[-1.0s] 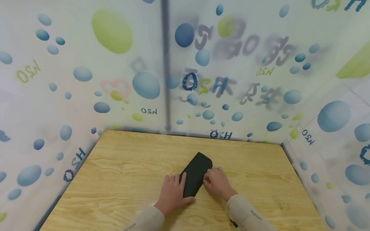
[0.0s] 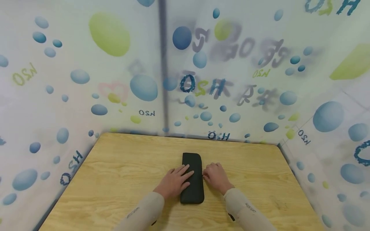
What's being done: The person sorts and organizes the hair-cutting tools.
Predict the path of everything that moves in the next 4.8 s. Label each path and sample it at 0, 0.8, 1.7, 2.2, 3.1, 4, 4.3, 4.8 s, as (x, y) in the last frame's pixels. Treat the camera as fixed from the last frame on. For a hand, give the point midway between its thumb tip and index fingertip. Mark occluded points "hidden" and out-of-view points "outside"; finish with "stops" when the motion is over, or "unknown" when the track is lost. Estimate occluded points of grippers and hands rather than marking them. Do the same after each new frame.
right hand: (201, 176) (204, 181) (205, 190) (205, 194) (205, 199) (203, 203) (202, 204) (200, 207)

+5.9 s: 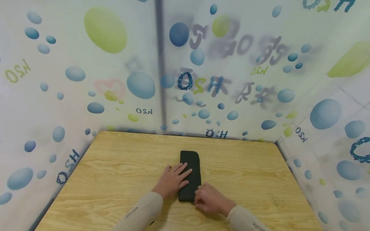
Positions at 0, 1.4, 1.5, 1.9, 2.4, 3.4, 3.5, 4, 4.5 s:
right hand: (192, 207) (182, 208) (182, 208) (181, 209) (182, 208) (207, 184) (210, 181) (219, 177) (223, 175)

